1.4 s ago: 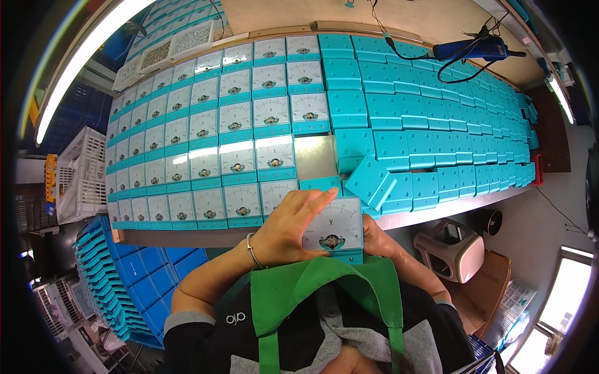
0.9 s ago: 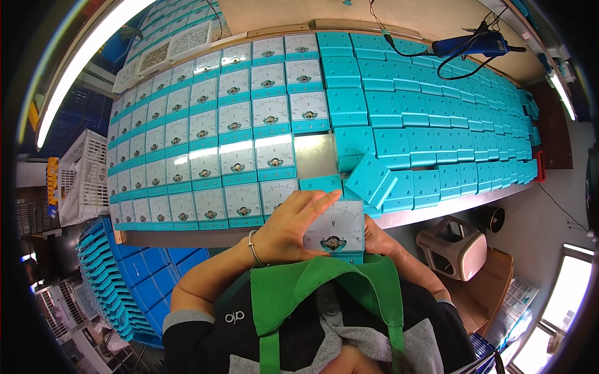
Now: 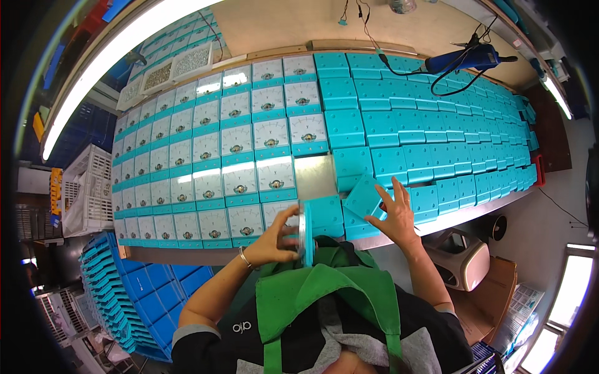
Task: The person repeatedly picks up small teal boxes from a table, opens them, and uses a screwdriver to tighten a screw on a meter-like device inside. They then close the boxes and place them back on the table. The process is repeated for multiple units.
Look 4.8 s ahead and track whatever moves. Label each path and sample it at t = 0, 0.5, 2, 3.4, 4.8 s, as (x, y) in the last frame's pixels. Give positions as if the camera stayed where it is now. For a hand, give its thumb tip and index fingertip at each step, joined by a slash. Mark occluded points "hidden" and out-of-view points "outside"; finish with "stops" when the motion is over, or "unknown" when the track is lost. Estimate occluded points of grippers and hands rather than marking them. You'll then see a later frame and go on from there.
white-faced voltmeter: (305, 234) (312, 210) hidden hidden hidden
teal back cover: (367, 198) (339, 206) (315, 172) stops
white-faced voltmeter: (308, 132) (308, 132) (311, 133) (336, 243) (305, 237)
left hand: (296, 256)/(298, 207) (311, 213)/(306, 173) (303, 146)/(308, 112) (329, 268)/(337, 212) (294, 244)/(299, 195)
right hand: (369, 218)/(377, 189) (355, 213)/(340, 193) (344, 198)/(349, 172) (341, 260)/(333, 251) (358, 222)/(368, 185)

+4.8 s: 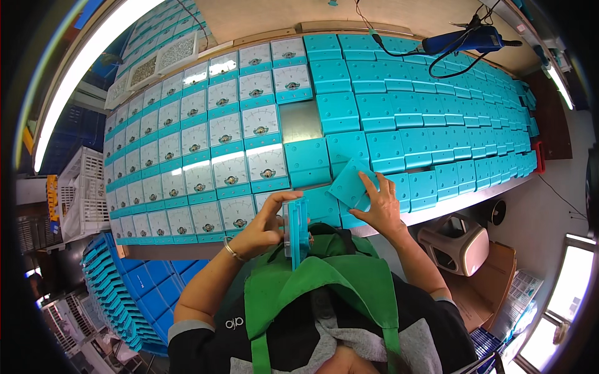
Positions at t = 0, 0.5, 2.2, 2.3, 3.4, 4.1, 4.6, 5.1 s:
white-faced voltmeter: (297, 232) (307, 205) hidden hidden hidden hidden hidden hidden
teal back cover: (354, 185) (331, 200) (302, 119) stops
white-faced voltmeter: (292, 82) (292, 82) (333, 147) (335, 152) (326, 232) (325, 224) (296, 205) (299, 201)
teal back cover: hidden hidden hidden hidden (356, 178) (356, 178) (345, 185) (326, 194)
left hand: (286, 239)/(291, 185) (308, 205)/(304, 165) (322, 164)/(319, 109) (329, 181)/(326, 124) (321, 258)/(325, 200) (319, 246)/(319, 189) (293, 208)/(291, 167) (298, 199)/(297, 161)
right hand: (355, 210)/(364, 172) (344, 214)/(333, 187) (363, 149)/(333, 151) (365, 149)/(329, 155) (333, 248)/(326, 240) (336, 245)/(330, 234) (342, 207)/(352, 170) (341, 219)/(330, 189)

